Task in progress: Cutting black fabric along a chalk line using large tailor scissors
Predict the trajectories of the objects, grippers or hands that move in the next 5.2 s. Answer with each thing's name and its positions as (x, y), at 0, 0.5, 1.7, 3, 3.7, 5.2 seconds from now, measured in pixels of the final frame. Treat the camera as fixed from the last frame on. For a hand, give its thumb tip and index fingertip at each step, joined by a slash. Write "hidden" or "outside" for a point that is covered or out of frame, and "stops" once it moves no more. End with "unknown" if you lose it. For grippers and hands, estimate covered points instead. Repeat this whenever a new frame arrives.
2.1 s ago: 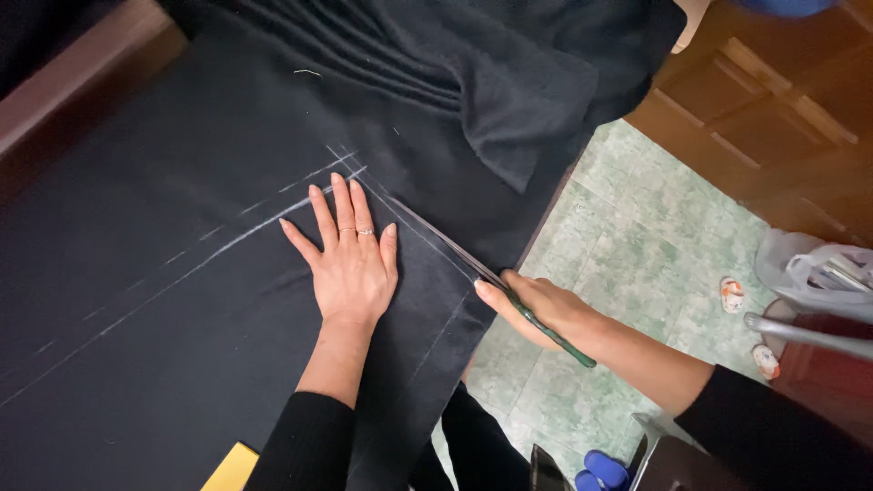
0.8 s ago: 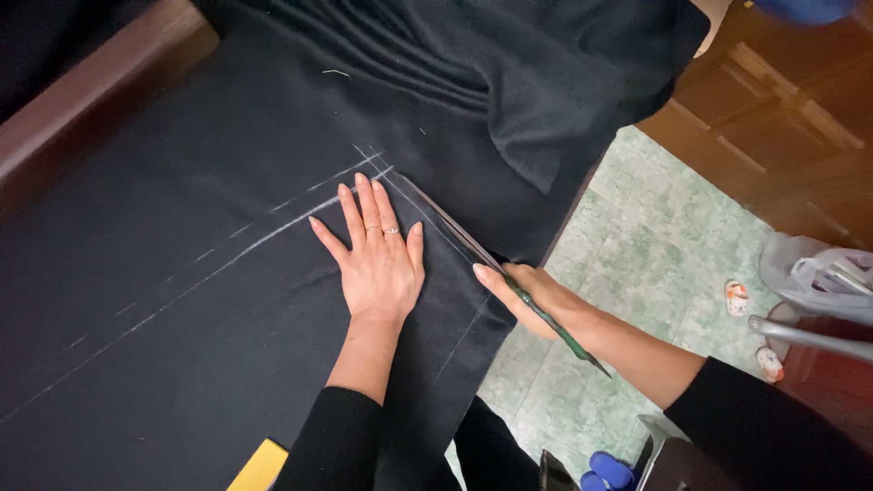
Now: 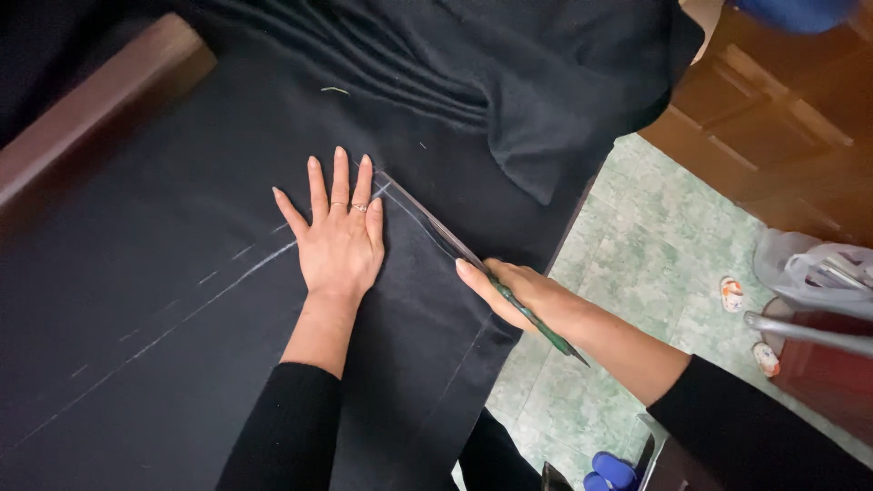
large green-handled tailor scissors: (486, 273) (488, 269) (461, 250) (486, 249) (484, 168) (486, 171)
left hand: (375, 202)/(367, 158) (375, 202)/(366, 157) (375, 202)/(338, 157) (389, 201)/(346, 155) (455, 253)/(410, 214) (478, 306)/(464, 320)
right hand: (460, 265)/(477, 279) (466, 258)/(485, 298) (432, 239)/(456, 275) (477, 242)/(490, 279) (501, 201)/(493, 154) (495, 300)/(510, 297)

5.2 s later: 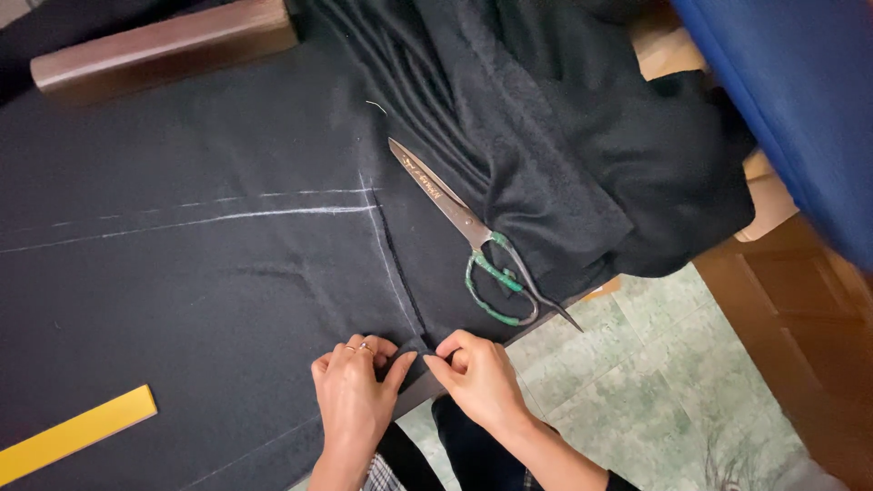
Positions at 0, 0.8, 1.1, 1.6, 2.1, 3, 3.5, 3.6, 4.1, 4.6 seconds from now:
left hand: (411, 355)/(393, 361) (385, 395)/(360, 381) (376, 412)/(353, 399) (375, 421)/(347, 400) (366, 422)/(348, 415) (375, 392)/(413, 356) (399, 411)/(402, 382) (403, 397)/(400, 372) (360, 247)/(322, 200) (364, 244)/(332, 197)
right hand: (428, 360)/(444, 365) (432, 357)/(454, 367) (431, 363)/(451, 366) (433, 367)/(429, 352) (440, 358)/(438, 351) (432, 350)/(446, 341) (507, 285)/(516, 245) (508, 290)/(509, 241) (511, 298)/(511, 243) (497, 274)/(494, 263)

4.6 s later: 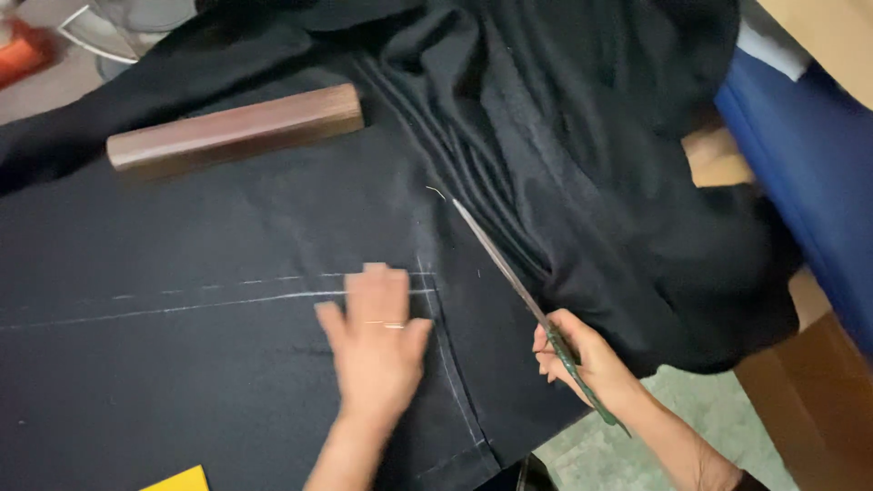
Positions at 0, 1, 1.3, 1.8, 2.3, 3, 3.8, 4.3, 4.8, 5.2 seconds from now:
large green-handled tailor scissors: (544, 323) (573, 306) (579, 304) (574, 290) (570, 278) (536, 274) (507, 265) stops
left hand: (418, 324)/(391, 278) (423, 342)/(399, 330) (453, 330)/(430, 328) (424, 329)/(411, 328) (400, 325)/(362, 294) (381, 326)/(321, 304) stops
right hand: (544, 358)/(541, 347) (576, 307)/(595, 335) (580, 302)/(603, 331) (574, 288)/(594, 322) (569, 275)/(588, 309) (544, 284)/(560, 302) (507, 270)/(537, 290) (508, 265)/(538, 290) (510, 263)/(545, 285) (503, 271)/(547, 275)

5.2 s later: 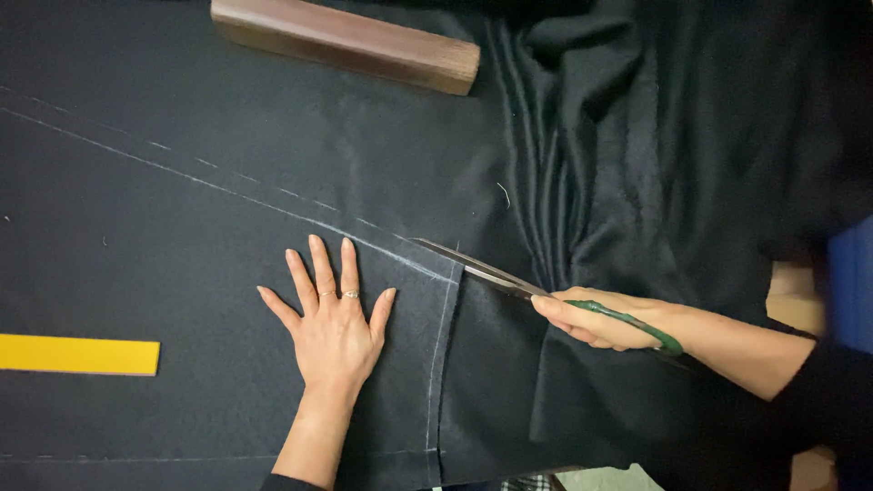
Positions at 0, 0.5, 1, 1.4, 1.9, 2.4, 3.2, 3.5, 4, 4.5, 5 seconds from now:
large green-handled tailor scissors: (543, 295) (529, 297) (517, 287) (516, 289) (487, 277) (492, 276) (467, 265) (476, 262) (467, 274) (464, 276) (472, 262)
left hand: (391, 292)/(345, 242) (394, 293)/(347, 243) (394, 293)/(353, 241) (393, 294)/(352, 242) (393, 296)/(338, 248) (395, 296)/(339, 248) (396, 297)/(332, 251) (398, 294)/(334, 249) (561, 349)/(565, 336) (552, 315)/(586, 327) (296, 227)/(284, 200)
right hand: (533, 299)/(573, 323) (517, 311)/(546, 328) (508, 288)/(533, 316) (502, 293)/(537, 318) (477, 285)/(513, 305) (479, 284)/(514, 304) (452, 271)/(488, 292) (451, 264)/(486, 286) (447, 284)/(489, 292) (441, 293)/(474, 277) (467, 279)/(502, 293)

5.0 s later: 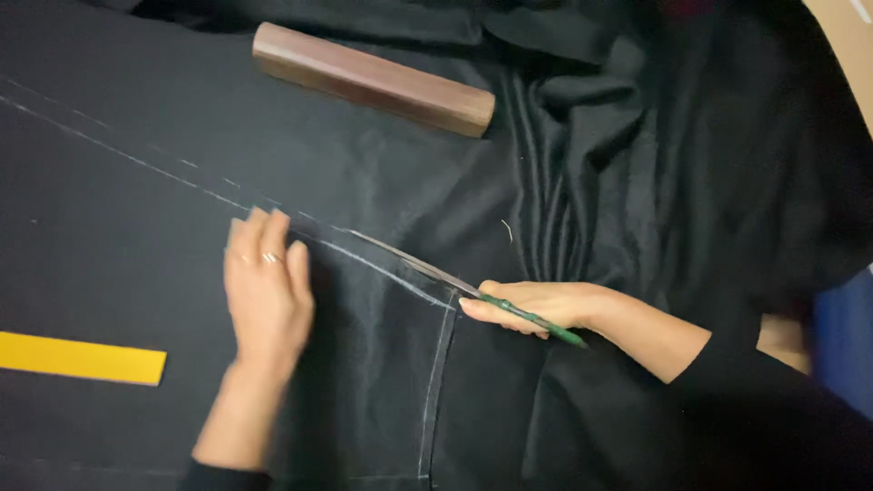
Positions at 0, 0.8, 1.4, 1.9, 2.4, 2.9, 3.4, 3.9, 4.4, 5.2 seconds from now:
large green-handled tailor scissors: (472, 292) (498, 300) (482, 288) (475, 286) (480, 290) (447, 278) (456, 277) (432, 266) (437, 266) (412, 257)
left hand: (306, 247)/(297, 220) (459, 389)/(444, 329) (353, 278)/(299, 227) (360, 281)/(300, 229) (360, 282)/(299, 230) (361, 283)/(300, 230) (362, 283)/(301, 230) (364, 282)/(296, 232) stops
right hand: (466, 308)/(498, 323) (491, 318)/(525, 332) (480, 306)/(495, 315) (472, 296)/(501, 316) (464, 296)/(504, 322) (440, 286)/(468, 301) (441, 288)/(474, 303) (413, 274)/(454, 292) (419, 275)/(456, 292) (398, 268)/(430, 278)

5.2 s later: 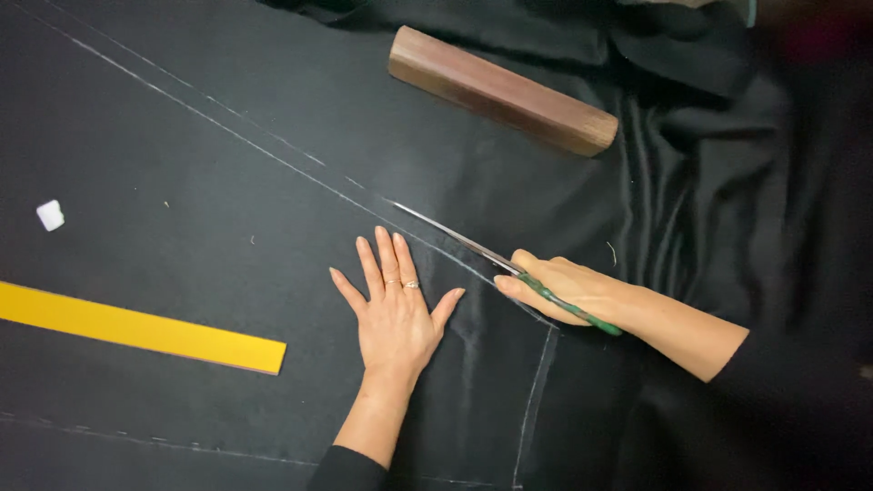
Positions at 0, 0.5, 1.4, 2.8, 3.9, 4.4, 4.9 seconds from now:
large green-handled tailor scissors: (513, 269) (514, 271) (508, 262) (476, 249) (478, 251) (483, 254) (495, 253)
left hand: (462, 292)/(398, 238) (463, 293)/(399, 237) (360, 233)/(311, 181) (372, 239)/(315, 183) (563, 322)/(577, 320) (559, 309)/(579, 316) (418, 268)/(378, 204)
right hand: (502, 279)/(526, 290) (497, 280)/(529, 298) (496, 272)/(522, 292) (458, 255)/(490, 278) (459, 260)/(506, 272) (463, 273)/(505, 276) (486, 268)/(500, 279)

